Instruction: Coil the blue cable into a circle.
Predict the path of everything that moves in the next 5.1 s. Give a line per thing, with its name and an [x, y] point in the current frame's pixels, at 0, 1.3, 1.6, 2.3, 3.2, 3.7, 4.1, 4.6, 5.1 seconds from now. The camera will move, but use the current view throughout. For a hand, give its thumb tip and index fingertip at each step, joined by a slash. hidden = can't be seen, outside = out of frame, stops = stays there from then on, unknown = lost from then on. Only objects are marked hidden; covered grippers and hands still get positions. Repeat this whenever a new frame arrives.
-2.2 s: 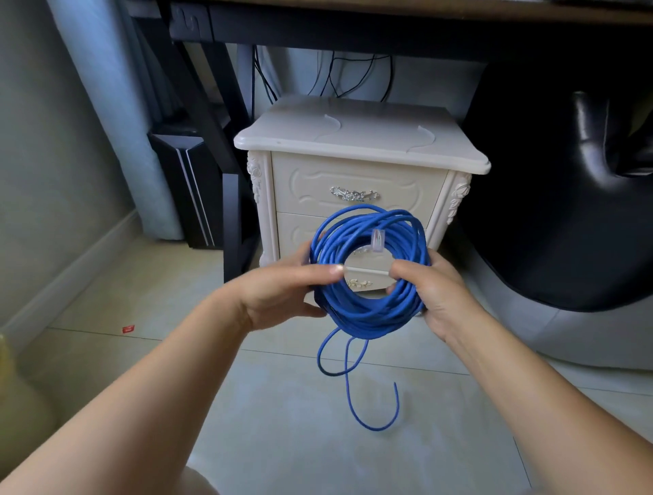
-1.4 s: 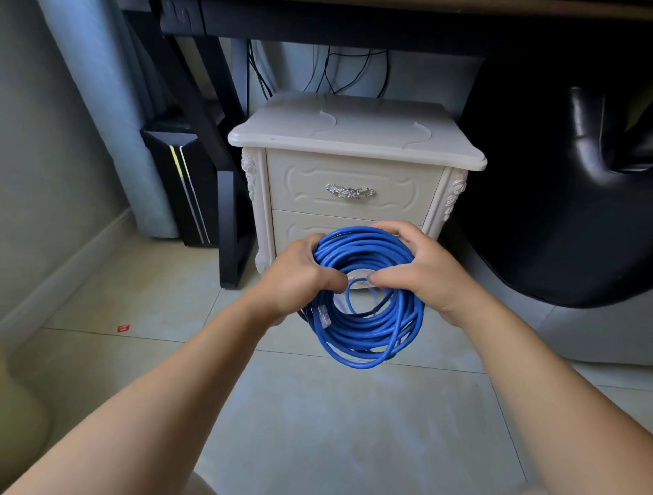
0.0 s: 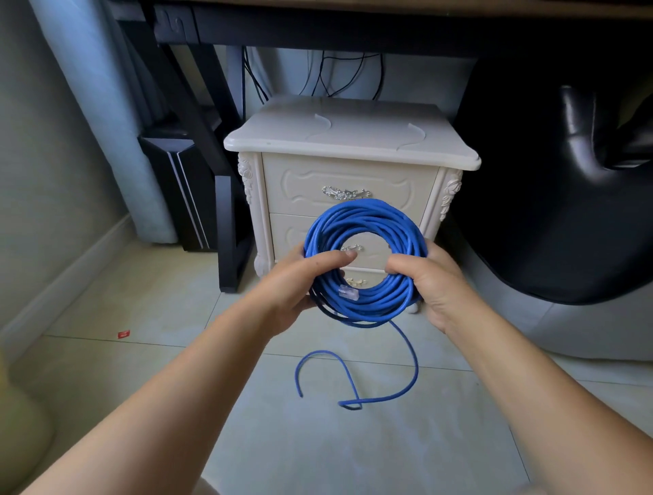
blue network cable: [364, 263] [325, 255] [337, 252] [354, 296] [341, 271] [329, 260] [356, 257] [358, 299] [356, 294]
left hand: [357, 260]/[348, 250] [300, 255]/[293, 248] [316, 256]/[306, 248] [357, 305]/[345, 217] [318, 260]/[309, 250] [308, 261]/[302, 254] [349, 272]/[332, 256] [355, 306]/[351, 222] [329, 274]/[337, 237]
right hand: [385, 270]/[393, 257] [348, 263]/[380, 234] [344, 266]/[365, 240] [365, 294]/[361, 247] [363, 268]/[364, 227] [359, 278]/[376, 222] [372, 257]/[380, 249] [365, 290]/[367, 255] [354, 262]/[364, 225]

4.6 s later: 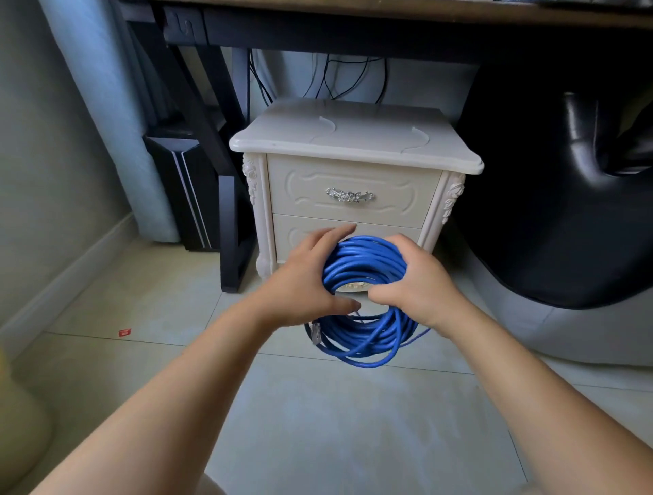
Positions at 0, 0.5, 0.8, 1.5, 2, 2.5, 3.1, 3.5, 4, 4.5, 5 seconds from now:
blue network cable: [362, 300] [360, 294] [336, 251] [366, 256] [355, 298] [358, 294] [332, 258] [350, 246] [366, 289] [357, 304] [345, 280]
left hand: [360, 306]/[356, 224] [334, 274]/[343, 238] [310, 258]/[305, 243] [364, 261]/[345, 256] [359, 307]/[345, 216] [336, 277]/[331, 256] [312, 256]/[301, 249] [340, 261]/[329, 252] [372, 306]/[355, 212] [344, 291]/[347, 253] [325, 269]/[322, 238]
right hand: [369, 291]/[372, 256] [359, 263]/[369, 227] [389, 230]/[360, 246] [383, 269]/[388, 248] [370, 296]/[359, 254] [364, 271]/[360, 244] [340, 271]/[382, 230] [360, 265]/[372, 246] [374, 286]/[373, 241] [358, 299]/[359, 251] [348, 275]/[369, 226]

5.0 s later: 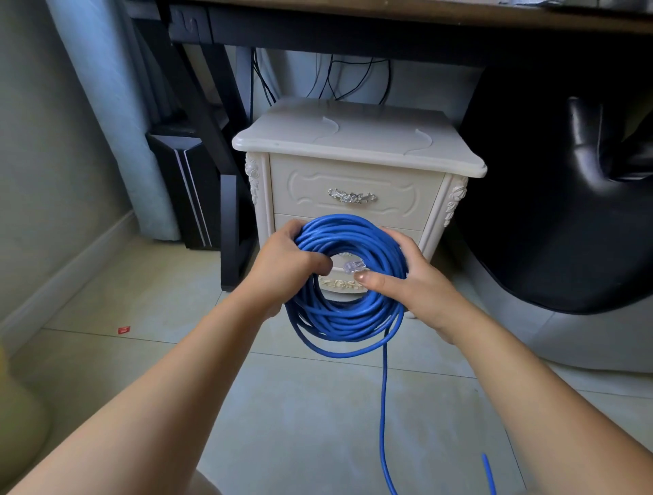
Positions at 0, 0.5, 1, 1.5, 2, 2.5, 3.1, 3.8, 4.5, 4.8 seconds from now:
blue network cable: [347, 282] [347, 284] [341, 265] [367, 260] [350, 274] [342, 265] [345, 260] [346, 301] [345, 270] [341, 262]
left hand: [326, 270]/[324, 239] [326, 275]/[318, 261] [320, 268]/[311, 259] [341, 302]/[341, 253] [341, 276]/[337, 202] [325, 250]/[311, 237] [333, 252]/[318, 250] [338, 290]/[341, 241] [328, 260]/[314, 245] [323, 256]/[308, 248]
right hand: [350, 277]/[371, 228] [367, 280]/[384, 212] [363, 266]/[378, 239] [383, 259]/[392, 244] [357, 270]/[364, 228] [346, 264]/[368, 221] [361, 273]/[374, 243] [359, 290]/[342, 240] [388, 227]/[368, 229] [396, 225]/[356, 238]

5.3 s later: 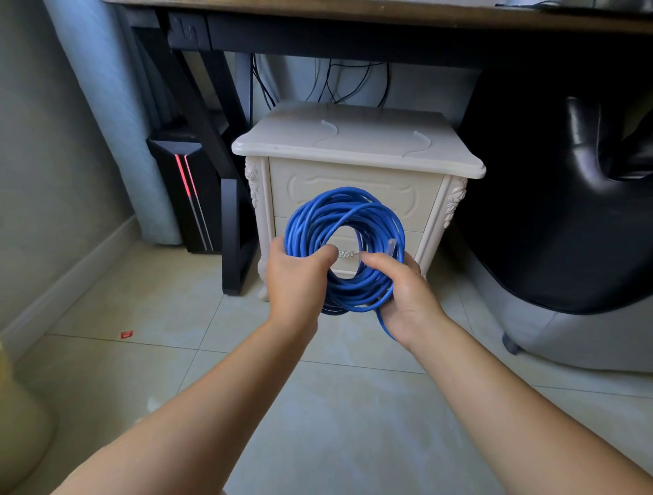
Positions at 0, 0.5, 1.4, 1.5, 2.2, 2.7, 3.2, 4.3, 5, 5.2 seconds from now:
blue network cable: [345, 250] [364, 251] [351, 295] [349, 282] [361, 319] [368, 339] [348, 297] [362, 274] [344, 240] [345, 238]
white zip tie: [425, 144] [425, 144] [425, 144] [425, 144] [425, 144] [425, 144] [425, 144] [425, 144] [417, 134] [420, 134]
left hand: [331, 256]/[316, 243] [366, 275]/[355, 261] [334, 282]/[337, 247] [323, 273]/[323, 242] [346, 309]/[351, 273] [372, 335]/[368, 299] [337, 292]/[335, 268] [347, 269]/[344, 251] [325, 239]/[318, 233] [325, 236]/[318, 230]
right hand: [355, 258]/[378, 244] [380, 266]/[390, 239] [352, 281]/[361, 217] [354, 269]/[370, 219] [348, 302]/[347, 246] [357, 324]/[336, 266] [355, 316]/[370, 234] [367, 260]/[366, 223] [417, 149]/[411, 139] [417, 155]/[407, 152]

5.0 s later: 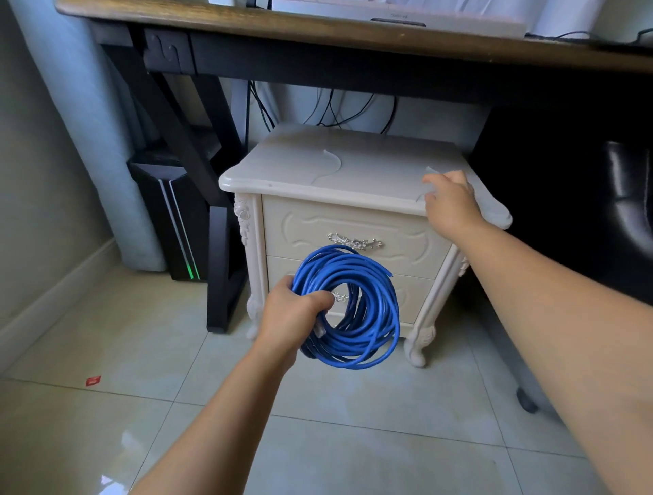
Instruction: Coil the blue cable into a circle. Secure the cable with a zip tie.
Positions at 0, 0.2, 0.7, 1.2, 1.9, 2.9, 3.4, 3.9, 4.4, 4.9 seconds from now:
blue network cable: [347, 306] [348, 303] [345, 310] [330, 317] [350, 346] [349, 335] [353, 345] [353, 340] [350, 347] [346, 347]
white zip tie: [434, 176] [436, 174] [441, 176] [423, 199] [361, 337] [376, 323] [374, 330] [382, 353] [381, 366] [374, 364]
left hand: [323, 306]/[316, 295] [325, 302]/[315, 291] [323, 308]/[316, 295] [306, 313]/[299, 310] [338, 341]/[326, 329] [341, 334]/[293, 259] [347, 345]/[337, 280] [338, 336]/[325, 280] [336, 339]/[327, 287] [334, 339]/[324, 290]
right hand: [433, 193]/[425, 180] [431, 198]/[420, 192] [417, 190]/[407, 194] [418, 210]/[403, 201] [378, 309]/[359, 321] [375, 309]/[362, 305] [380, 312]/[373, 313] [416, 352]/[378, 347] [408, 376]/[374, 355] [394, 381]/[370, 356]

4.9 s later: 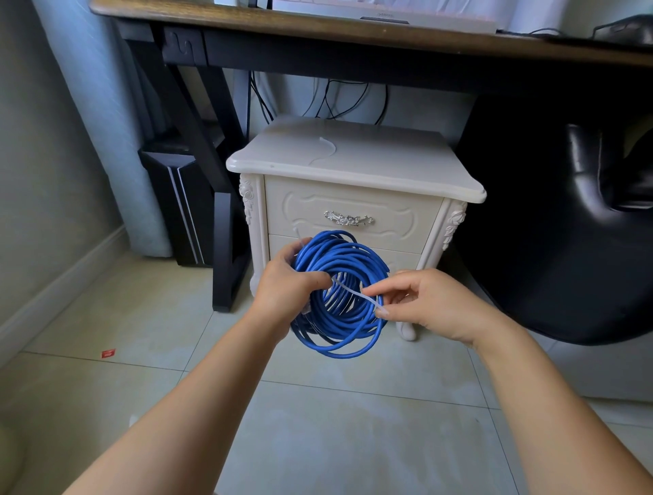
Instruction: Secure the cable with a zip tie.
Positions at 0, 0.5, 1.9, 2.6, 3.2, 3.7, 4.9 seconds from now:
blue network cable: [340, 293] [345, 297] [355, 286] [355, 286] [358, 280] [376, 312] [343, 260]
white zip tie: [361, 295] [357, 275] [362, 263] [363, 263] [366, 260] [373, 272] [299, 240]
left hand: [330, 285]/[321, 247] [337, 288]/[324, 245] [355, 297]/[355, 240] [361, 296]/[359, 240] [377, 282]/[363, 233] [385, 295]/[375, 251] [328, 249]/[326, 240]
right hand: [378, 314]/[359, 294] [358, 273]/[355, 276] [358, 268]/[355, 265] [359, 269]/[356, 266] [360, 250]/[357, 256] [361, 246]/[354, 245] [350, 274]/[351, 274]

